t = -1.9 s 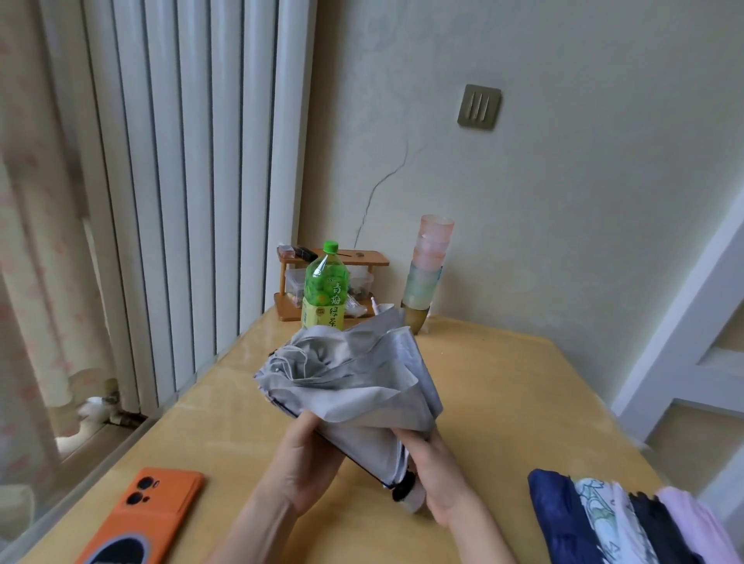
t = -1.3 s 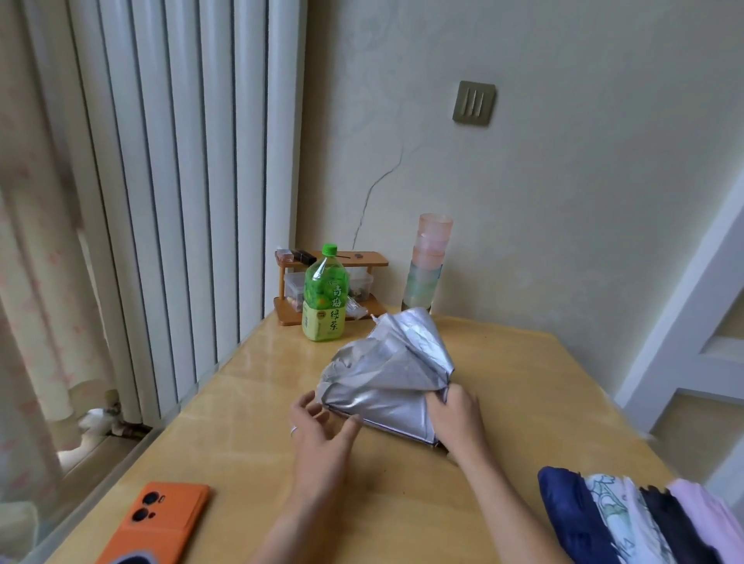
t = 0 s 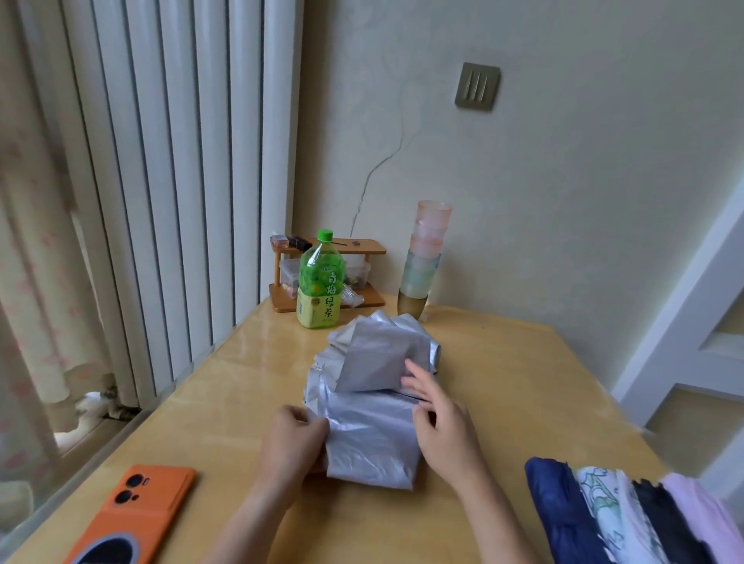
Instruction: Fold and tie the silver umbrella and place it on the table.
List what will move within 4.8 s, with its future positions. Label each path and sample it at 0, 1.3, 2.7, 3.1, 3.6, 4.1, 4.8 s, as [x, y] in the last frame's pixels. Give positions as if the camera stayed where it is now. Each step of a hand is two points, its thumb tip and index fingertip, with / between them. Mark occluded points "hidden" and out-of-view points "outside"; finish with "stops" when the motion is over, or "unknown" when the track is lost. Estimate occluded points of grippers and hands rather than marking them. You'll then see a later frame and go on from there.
silver folding umbrella: [372, 398] [386, 383] [384, 376] [383, 377] [384, 378] [381, 392] [372, 419]
left hand: [322, 422]/[317, 427] [372, 401]/[350, 438] [338, 381]/[348, 376] [339, 384]/[350, 376] [341, 387]/[352, 378] [355, 399]/[347, 429] [308, 489]/[298, 488]
right hand: [420, 406]/[406, 361] [392, 440]/[391, 416] [383, 427]/[376, 404] [400, 398]/[391, 408] [395, 389]/[393, 400] [398, 438]/[401, 442] [393, 514]/[402, 513]

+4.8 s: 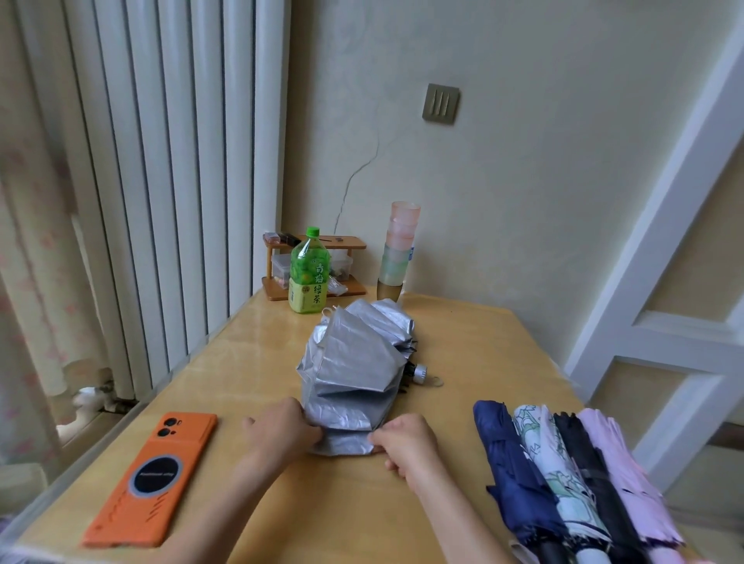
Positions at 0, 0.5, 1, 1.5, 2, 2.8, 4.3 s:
left hand: [307, 425]/[300, 424] [334, 426]/[335, 411] [370, 436]/[370, 407] [328, 429]/[328, 425] [342, 443]/[354, 417] [354, 431]/[350, 422] [357, 420]/[355, 389]
right hand: [373, 441]/[380, 439] [369, 430]/[370, 426] [380, 381]/[378, 382] [368, 429]/[366, 429] [375, 416]/[370, 420] [391, 381]/[383, 385] [386, 397]/[382, 394]

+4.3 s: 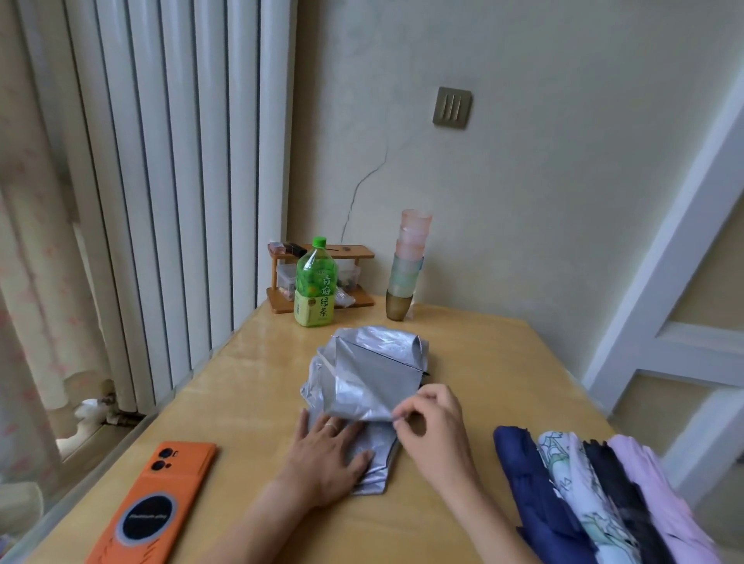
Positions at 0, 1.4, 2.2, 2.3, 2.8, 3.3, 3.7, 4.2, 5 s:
left hand: [369, 451]/[365, 412] [333, 433]/[332, 430] [317, 439]/[340, 417] [318, 440]/[347, 424] [331, 437]/[357, 419] [371, 431]/[363, 430] [387, 449]/[374, 395] [318, 404]/[319, 395] [329, 415]/[326, 428]
right hand: [400, 424]/[396, 422] [343, 442]/[362, 459] [373, 443]/[345, 470] [375, 430]/[362, 441] [368, 477]/[345, 471] [387, 423]/[367, 420] [407, 345]/[423, 342] [398, 394]/[389, 417] [387, 444]/[403, 443]

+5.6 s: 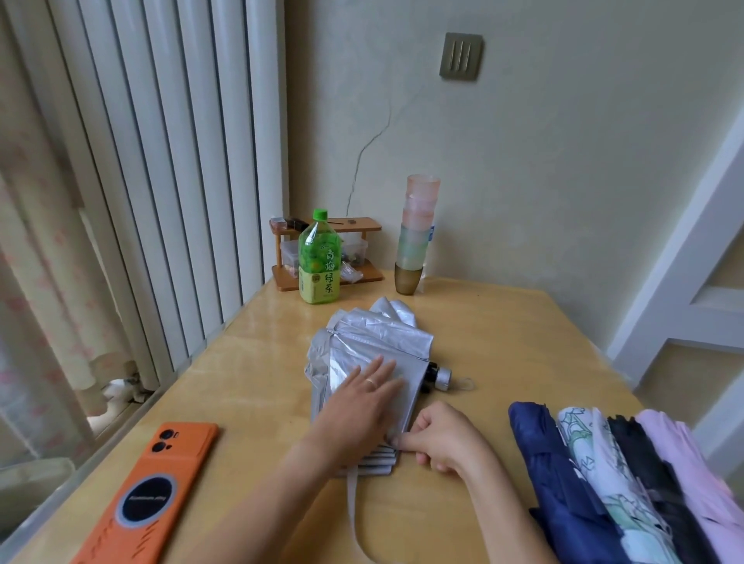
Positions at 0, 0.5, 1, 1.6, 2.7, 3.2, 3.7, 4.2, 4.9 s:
left hand: [391, 405]/[404, 372] [404, 423]/[401, 381] [401, 422]/[399, 381] [402, 421]/[399, 381] [387, 390]/[395, 381] [349, 375]/[331, 379] [334, 383]/[325, 365] [401, 420]/[399, 369] [404, 423]/[398, 370]
right hand: [389, 439]/[414, 438] [441, 348]/[442, 359] [398, 323]/[407, 336] [396, 312]/[405, 295] [399, 351]/[396, 347] [383, 428]/[376, 426] [393, 443]/[374, 443] [415, 407]/[401, 411] [384, 337]/[405, 322]

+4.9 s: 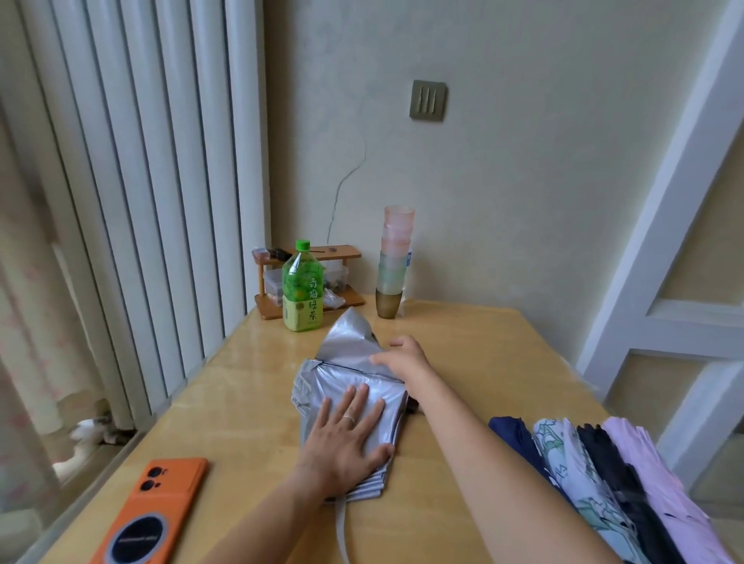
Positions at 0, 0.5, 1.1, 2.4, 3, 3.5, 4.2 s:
silver folding umbrella: [351, 399] [349, 409] [347, 420] [352, 428] [350, 428] [353, 431] [348, 437]
left hand: [391, 443]/[383, 392] [355, 409]/[352, 392] [327, 393]/[327, 406] [330, 384]/[320, 368] [325, 404]/[305, 388] [355, 432]/[358, 397] [370, 450]/[357, 392]
right hand: [368, 361]/[388, 345] [367, 390]/[371, 358] [389, 419]/[384, 400] [391, 392]/[403, 426] [381, 437]/[396, 440] [392, 451]/[407, 455] [404, 444]/[412, 451]

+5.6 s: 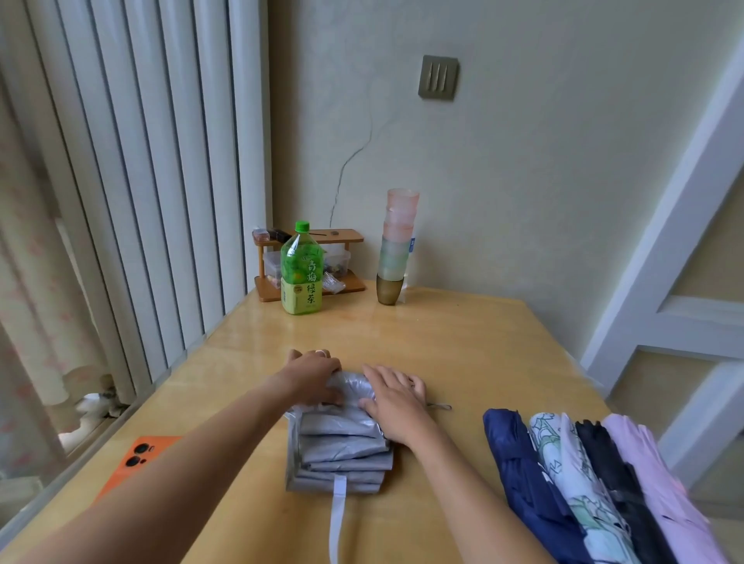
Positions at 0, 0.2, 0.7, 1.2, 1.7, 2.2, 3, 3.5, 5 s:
silver folding umbrella: [343, 421] [345, 422] [344, 431] [350, 404] [350, 390] [357, 385] [356, 379] [353, 382] [356, 401]
left hand: [345, 393]/[336, 368] [339, 404]/[335, 372] [325, 430]/[326, 383] [328, 402]/[322, 362] [314, 401]/[323, 372] [310, 383]/[309, 361] [310, 393]/[313, 367] [301, 396]/[310, 373] [335, 418]/[319, 390]
right hand: [361, 393]/[365, 361] [358, 396]/[369, 362] [355, 404]/[372, 377] [383, 390]/[394, 377] [376, 387]/[399, 365] [386, 406]/[412, 390] [386, 399]/[420, 379] [378, 407]/[415, 398] [407, 408]/[408, 401]

